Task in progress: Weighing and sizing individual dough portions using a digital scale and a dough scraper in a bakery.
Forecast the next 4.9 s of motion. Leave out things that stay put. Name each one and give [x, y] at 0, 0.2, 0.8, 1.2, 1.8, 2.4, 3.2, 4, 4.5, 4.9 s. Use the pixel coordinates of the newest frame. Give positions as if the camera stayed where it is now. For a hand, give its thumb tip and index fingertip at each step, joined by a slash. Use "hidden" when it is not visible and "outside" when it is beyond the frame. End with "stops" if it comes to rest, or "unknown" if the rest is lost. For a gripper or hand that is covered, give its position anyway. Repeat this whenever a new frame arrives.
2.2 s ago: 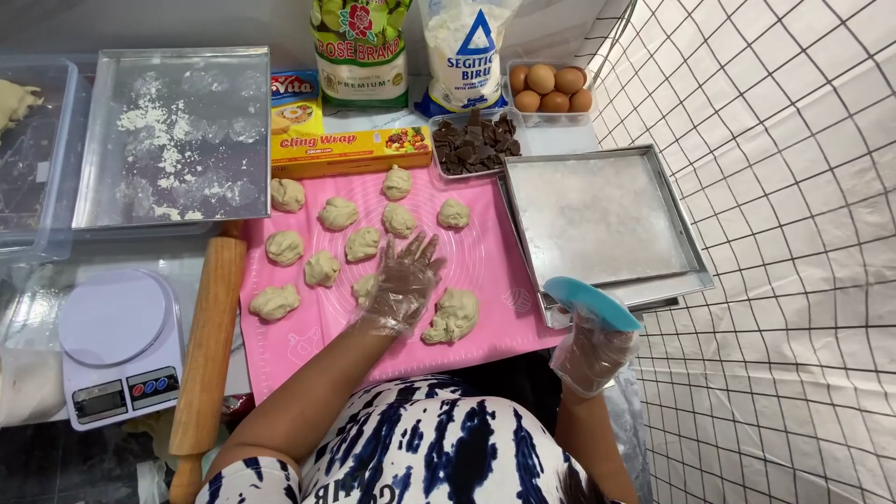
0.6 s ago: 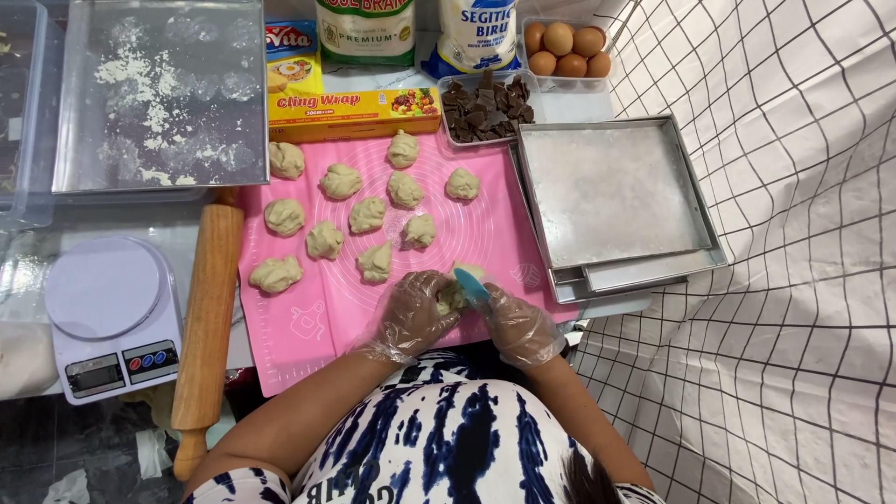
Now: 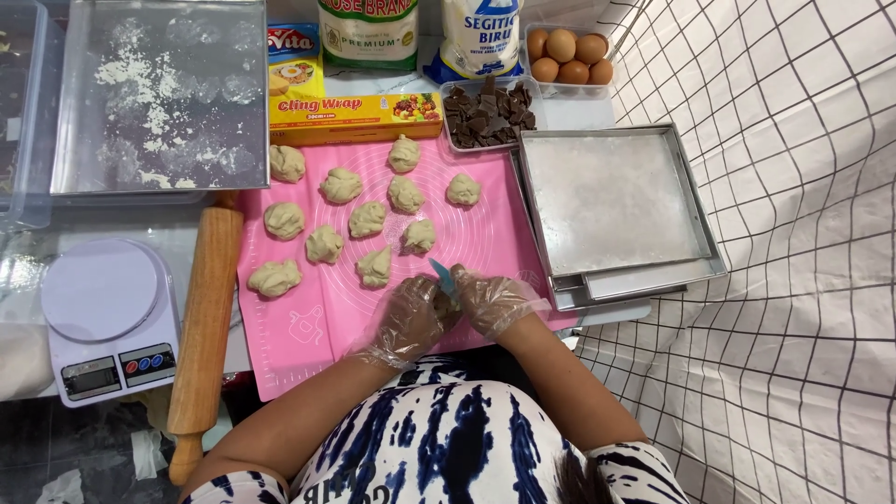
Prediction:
blue dough scraper: [444, 277] [435, 268] [468, 286] [436, 279] [458, 291] [489, 290] [557, 288] [537, 296] [528, 294] [519, 293]
pale dough portion: hidden hidden hidden hidden hidden hidden [452, 305] [435, 320] [415, 330] [376, 335]
left hand: [450, 319]/[437, 299] [450, 297]/[452, 284] [448, 322]/[441, 300] [468, 323]/[445, 291] [452, 306]/[444, 295] [451, 304]/[444, 289] [462, 324]/[445, 296] [440, 336]/[447, 324] [429, 344]/[418, 312] [403, 308]/[426, 302]
right hand: [465, 296]/[457, 272] [456, 293]/[451, 272] [482, 322]/[482, 314] [450, 286]/[448, 297] [478, 328]/[480, 325] [440, 259]/[448, 256] [563, 289]/[574, 288] [535, 306]/[552, 285] [540, 309]/[543, 285] [539, 304]/[520, 294]

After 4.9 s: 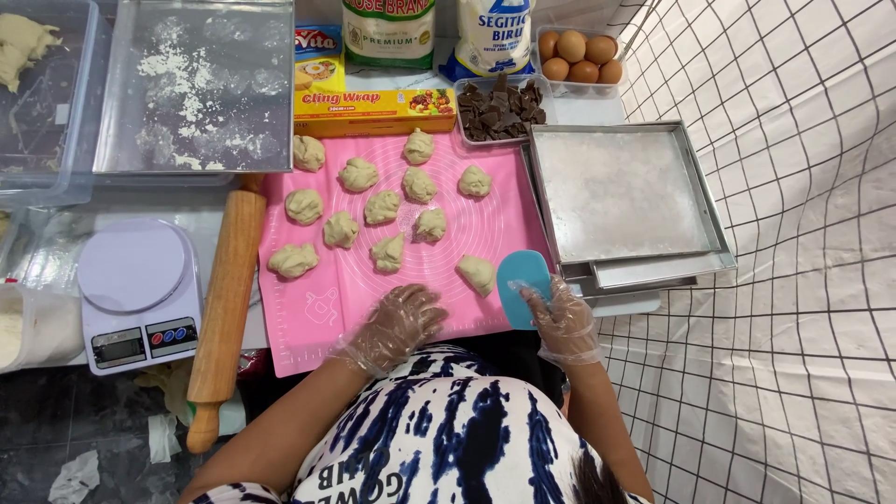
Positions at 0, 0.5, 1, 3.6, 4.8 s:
blue dough scraper: [524, 288] [526, 285] [521, 282] [465, 265] [460, 259]
pale dough portion: [381, 317] [329, 320] [136, 250] stops
left hand: [409, 300]/[432, 295] [354, 326]/[333, 288] [170, 239]/[141, 225] [367, 288]/[362, 268] [445, 305]/[441, 276]
right hand: [543, 300]/[524, 288] [540, 297]/[520, 283] [534, 296]/[514, 282] [506, 295]/[464, 281] [454, 276]/[474, 273]

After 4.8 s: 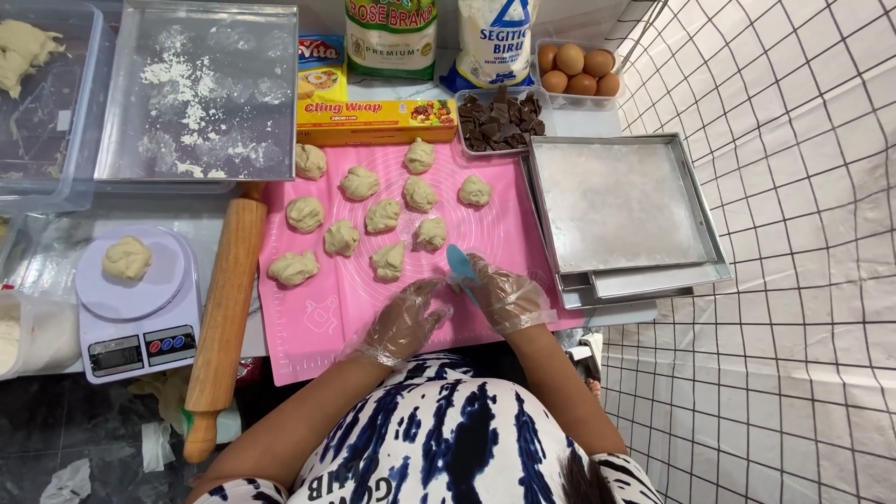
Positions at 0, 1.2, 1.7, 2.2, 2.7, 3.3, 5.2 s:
blue dough scraper: [461, 267] [500, 287] [506, 282] [513, 287] [527, 281] [567, 261] [555, 264]
pale dough portion: [126, 259] [126, 259] [126, 259] [126, 259] [126, 259] [126, 259] [182, 262]
small dough scrap: hidden [400, 286] [98, 258] hidden hidden hidden hidden
left hand: [446, 314]/[441, 284] [403, 303]/[407, 287] [71, 264]/[58, 270] [159, 310]/[126, 233] [59, 286]/[23, 232] outside [162, 246]/[182, 229]
right hand: [455, 285]/[475, 282] [496, 287]/[512, 272] [504, 281]/[516, 265] [511, 284]/[522, 269] [528, 275]/[540, 266] [553, 271]/[567, 270] [521, 281]/[569, 273]

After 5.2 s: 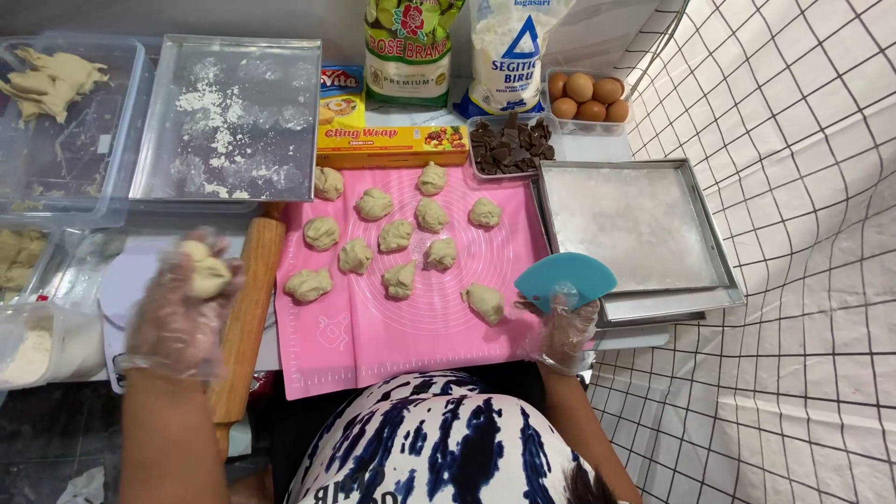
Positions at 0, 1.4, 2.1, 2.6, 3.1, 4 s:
blue dough scraper: [564, 281] [474, 328] [508, 281] [521, 288] [515, 298] [549, 289]
pale dough portion: [204, 270] [440, 310] [446, 301] [393, 283] [195, 279] [163, 286]
left hand: [187, 255]/[205, 240] [456, 326]/[463, 287] [456, 316]/[452, 266] [403, 298]/[390, 250] [202, 275]/[179, 249] [79, 266]/[51, 239]
right hand: [530, 298]/[577, 290] [484, 346]/[484, 323] [499, 320]/[522, 286] [527, 296]/[535, 279] [517, 296]/[532, 274] [558, 296]/[578, 277]

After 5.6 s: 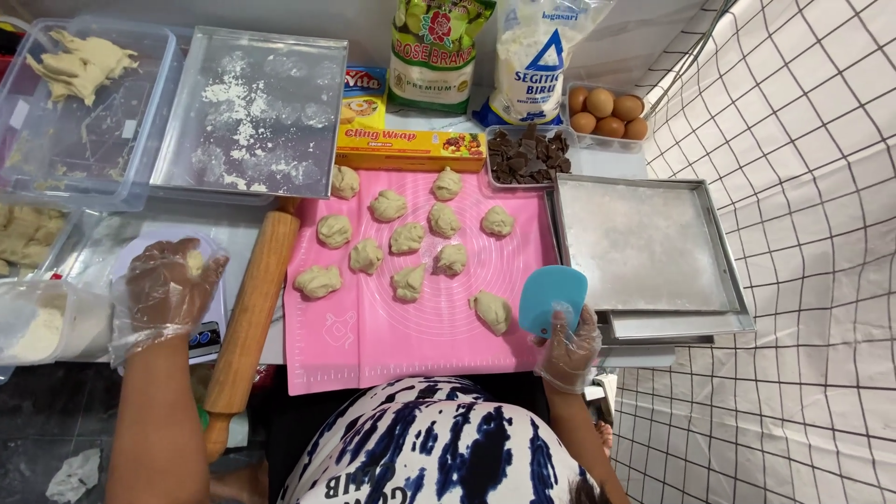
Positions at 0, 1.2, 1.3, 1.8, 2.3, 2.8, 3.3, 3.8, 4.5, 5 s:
blue dough scraper: [552, 300] [546, 303] [546, 302] [548, 301] [565, 305] stops
pale dough portion: [192, 263] [262, 292] [299, 294] [414, 301] [473, 274] [516, 255] stops
pale dough portion: [491, 311] [491, 311] [491, 311] [491, 311] [491, 311] [490, 309] [488, 308] [487, 307] [457, 294] [334, 281]
left hand: [219, 257]/[199, 249] [243, 247]/[252, 262] [283, 246]/[299, 263] [400, 273]/[415, 285] [488, 275]/[485, 253] [534, 300]/[526, 256] [513, 334]/[507, 315] [506, 310]/[502, 296] [470, 312]/[463, 286] [185, 253]/[167, 243]
right hand: [553, 317]/[582, 303] [537, 327]/[556, 311] [536, 329]/[556, 312] [529, 328]/[560, 310] [540, 314]/[571, 310] [545, 315]/[572, 313] [544, 314]/[575, 311] [542, 310]/[576, 304] [562, 320]/[568, 301] [527, 319]/[569, 309]

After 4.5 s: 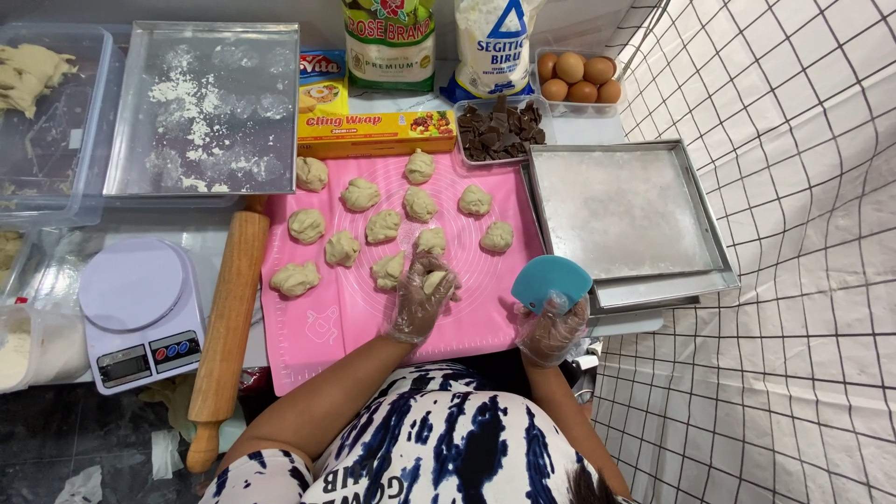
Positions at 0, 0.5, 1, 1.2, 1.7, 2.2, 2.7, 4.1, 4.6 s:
blue dough scraper: [552, 283] [546, 282] [549, 283] [550, 283] [551, 283] [548, 282] [549, 283] [490, 294] [480, 280]
pale dough portion: [438, 283] [309, 283] [113, 283] [113, 283] [113, 283] [139, 274] [79, 283] [461, 307] [463, 308]
left hand: [454, 299]/[443, 274] [146, 270]/[126, 262] outside outside outside [162, 262]/[111, 249] [124, 285]/[76, 261] [480, 323]/[464, 302] [463, 331]/[459, 309]
right hand: [547, 299]/[551, 280] [510, 302]/[551, 289] [497, 295]/[552, 296] [498, 296]/[556, 293] [497, 299]/[564, 293] [498, 296]/[550, 295] [498, 295]/[553, 294] [491, 318]/[508, 295] [505, 282]/[494, 269]

